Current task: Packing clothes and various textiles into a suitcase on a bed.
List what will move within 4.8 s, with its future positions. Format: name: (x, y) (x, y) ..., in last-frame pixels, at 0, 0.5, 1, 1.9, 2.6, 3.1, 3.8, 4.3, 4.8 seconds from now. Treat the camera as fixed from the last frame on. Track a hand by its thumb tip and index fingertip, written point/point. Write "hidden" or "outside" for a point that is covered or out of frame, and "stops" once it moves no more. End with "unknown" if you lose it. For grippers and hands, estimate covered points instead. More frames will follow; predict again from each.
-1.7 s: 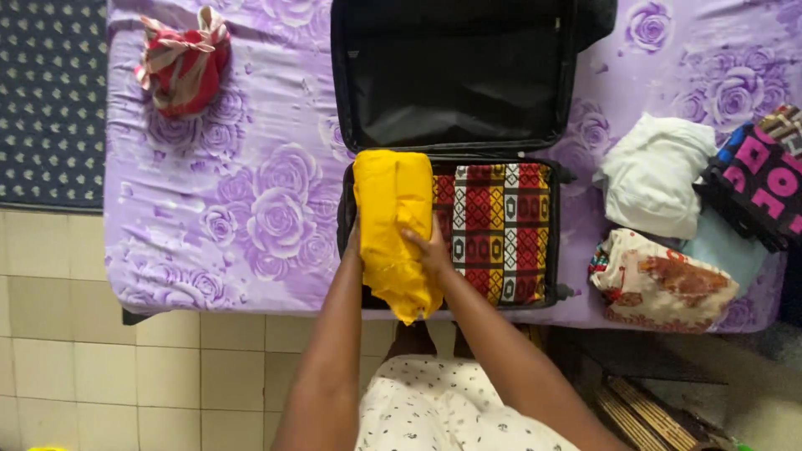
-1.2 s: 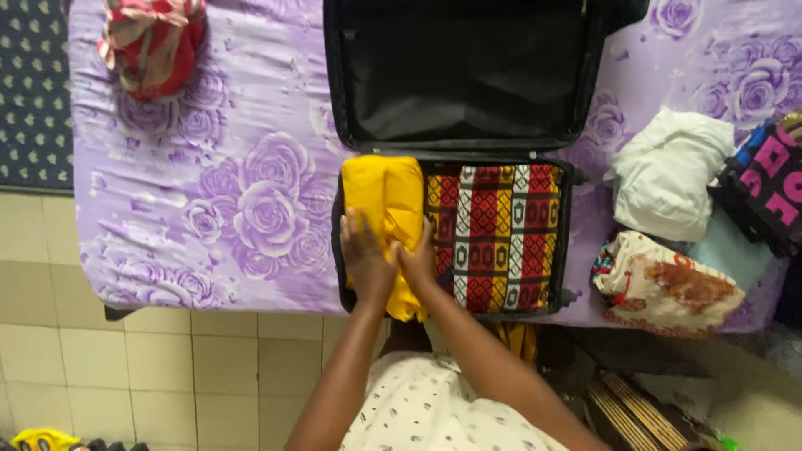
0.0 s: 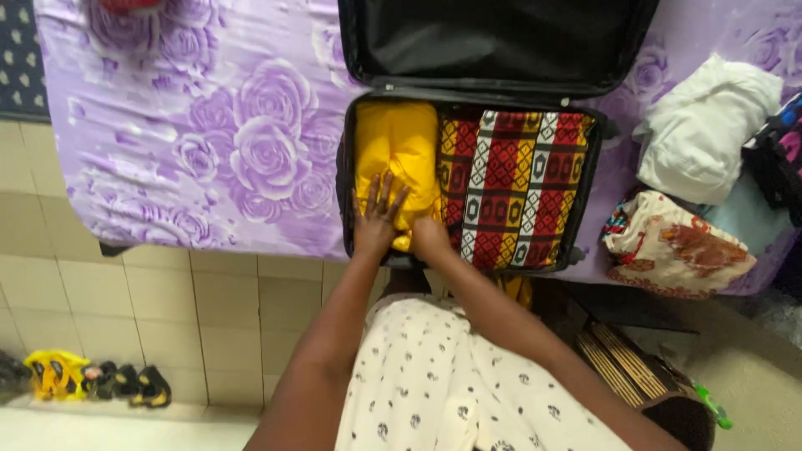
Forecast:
yellow folded garment: (397, 173) (393, 172) (397, 171) (368, 169) stops
white folded garment: (708, 129) (708, 129) (708, 129) (708, 129) (695, 154) (652, 212) (475, 274) (407, 290) (398, 198)
left hand: (409, 232)/(408, 185) (408, 246)/(405, 186) (393, 231)/(406, 195) (406, 235)/(401, 203) (490, 294)/(487, 282) (579, 297)/(545, 238) (403, 251)/(406, 213) (320, 262)/(368, 213) (355, 189)/(347, 167)
right hand: (418, 235)/(420, 235) (426, 254)/(426, 250) (401, 243)/(403, 236) (680, 238)/(662, 232) (674, 186)/(662, 175) (648, 278)/(632, 246) (508, 303)/(501, 249) (420, 264)/(423, 231) (411, 241)/(413, 226)

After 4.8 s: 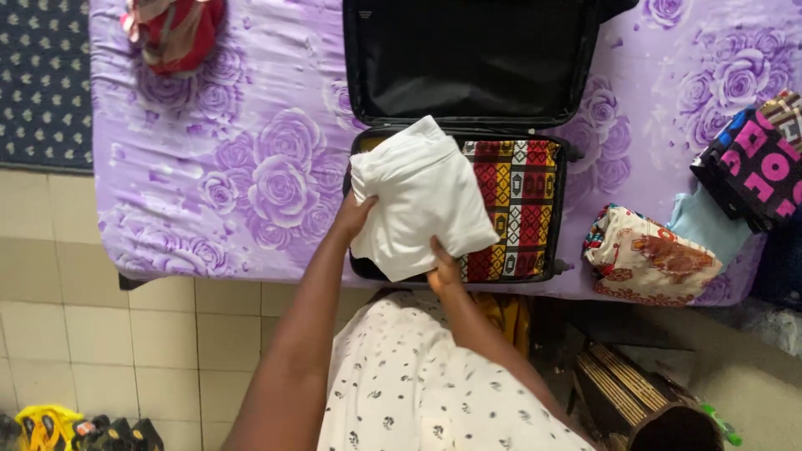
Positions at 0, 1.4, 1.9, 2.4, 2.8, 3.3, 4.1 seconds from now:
left hand: (380, 194)/(369, 177) (405, 174)/(377, 155) (430, 186)/(408, 154) (430, 201)/(404, 165) (433, 221)/(390, 186) (429, 232)/(398, 185) (438, 246)/(422, 189)
right hand: (432, 240)/(430, 229) (443, 185)/(441, 200) (407, 178)/(415, 144) (410, 171)/(413, 146) (407, 219)/(423, 170) (414, 226)/(433, 181) (422, 241)/(431, 202)

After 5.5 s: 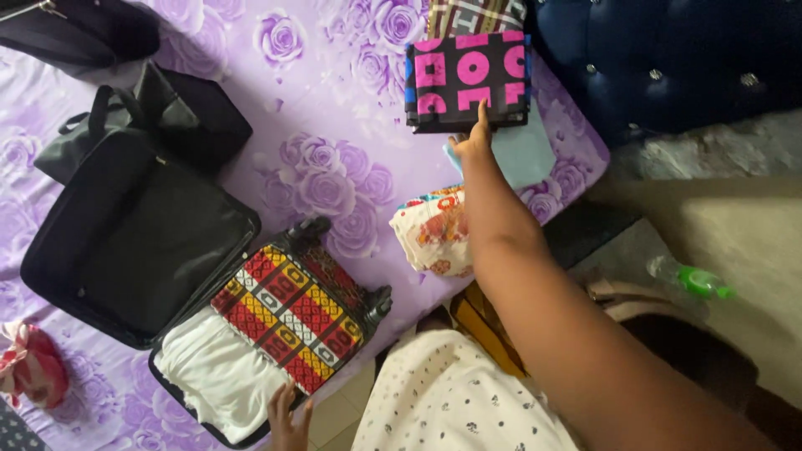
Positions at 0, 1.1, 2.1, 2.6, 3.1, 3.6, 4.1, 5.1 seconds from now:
black cloth with pink and white shapes: (469, 79) (462, 75) (183, 424) (180, 440) (190, 393) (181, 388) (194, 379) (209, 369)
left hand: (311, 401)/(290, 381) (332, 389)/(324, 372) (251, 426)/(247, 404) outside/(141, 437) (189, 382)/(147, 385) (193, 366)/(160, 355) (207, 356)/(180, 345) (223, 372)/(180, 373)
right hand: (484, 99)/(474, 124) (482, 70)/(480, 39) outside (191, 427)/(207, 384) (223, 362)/(218, 331) (197, 364)/(167, 342) (179, 392)/(160, 363) (192, 363)/(178, 333)

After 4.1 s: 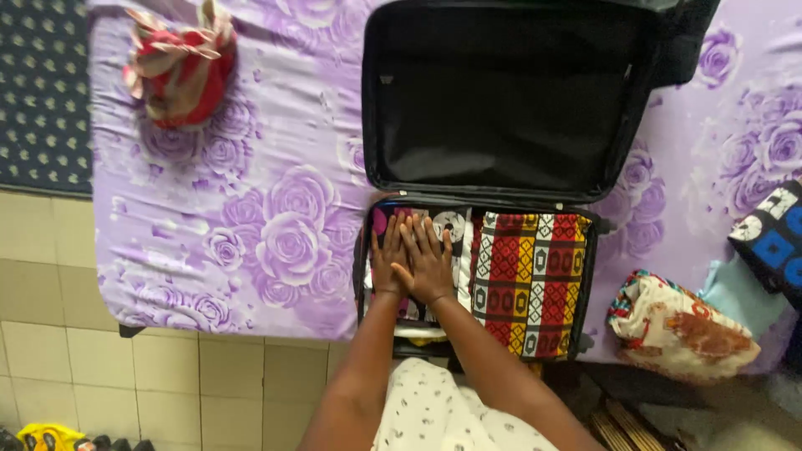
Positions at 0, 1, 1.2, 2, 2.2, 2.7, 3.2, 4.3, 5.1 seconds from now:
black cloth with blue shapes: (774, 238) (774, 238) (774, 238) (774, 238) (774, 238) (774, 238) (770, 232) (615, 331) (408, 274)
left hand: (413, 244)/(409, 215) (431, 278)/(400, 243) (433, 279)/(402, 242) (445, 302)/(403, 252) (458, 317)/(446, 272) (568, 336)/(575, 307) (537, 358)/(527, 335) (529, 375)/(502, 315) (377, 254)/(362, 247)
right hand: (391, 262)/(405, 222) (415, 245)/(437, 211) (420, 240)/(442, 207) (455, 305)/(489, 270) (524, 341)/(529, 321) (724, 341)/(713, 334) (733, 248)/(698, 245) (650, 330)/(627, 297) (447, 258)/(457, 244)

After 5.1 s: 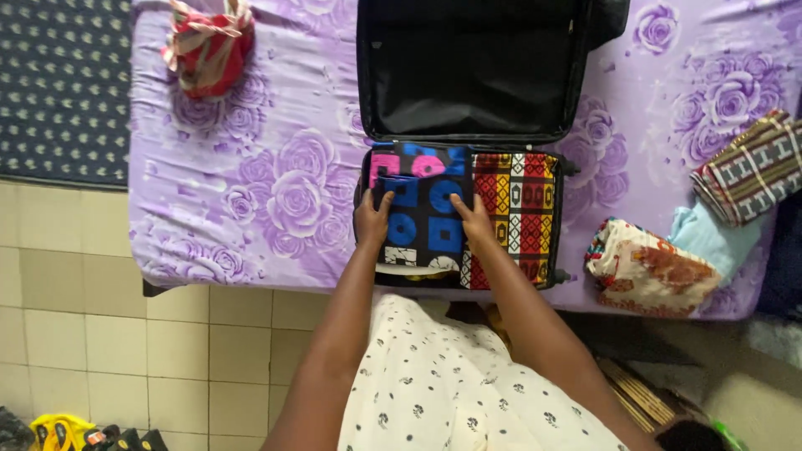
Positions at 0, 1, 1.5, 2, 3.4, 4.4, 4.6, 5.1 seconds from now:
black cloth with blue shapes: (420, 210) (405, 200) (408, 204) (405, 194) (397, 186) stops
left hand: (392, 193)/(377, 192) (409, 180)/(395, 150) (402, 176)/(396, 152) (410, 220)/(385, 186) (431, 224)/(433, 198) (608, 265)/(601, 263) (581, 267)/(571, 264) (577, 271)/(567, 269)
right hand: (455, 196)/(463, 191) (400, 219)/(401, 160) (395, 211)/(408, 159) (396, 180)/(423, 146) (518, 267)/(518, 258) (728, 274)/(718, 271) (753, 246)/(742, 242) (744, 198)/(740, 200)

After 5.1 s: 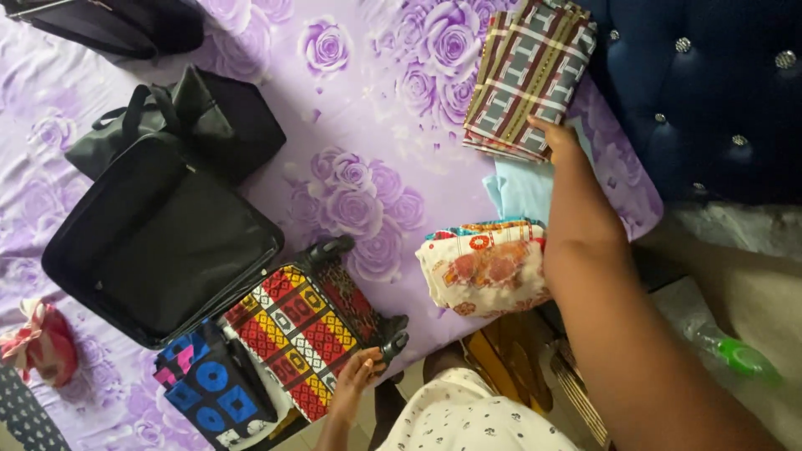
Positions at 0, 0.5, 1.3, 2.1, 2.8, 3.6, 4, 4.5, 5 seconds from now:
brown and maroon plaid cloth: (529, 78) (512, 102) (263, 403) (254, 375) (278, 369) (329, 276) (418, 204) (392, 212) (386, 213)
left hand: (368, 360)/(376, 351) (367, 341)/(377, 330) (236, 408)/(264, 382) (229, 395)/(218, 373) (276, 360)/(253, 351) (297, 347)/(285, 339) (301, 377)/(301, 367) (304, 369)/(304, 362) (323, 361)/(324, 354)
right hand: (529, 120)/(539, 114) (524, 156)/(518, 144) (275, 400)/(310, 352) (307, 324)/(329, 297) (324, 353)/(339, 322) (369, 263)/(372, 226) (466, 182)/(476, 148) (377, 250)/(396, 211) (441, 217)/(438, 205)

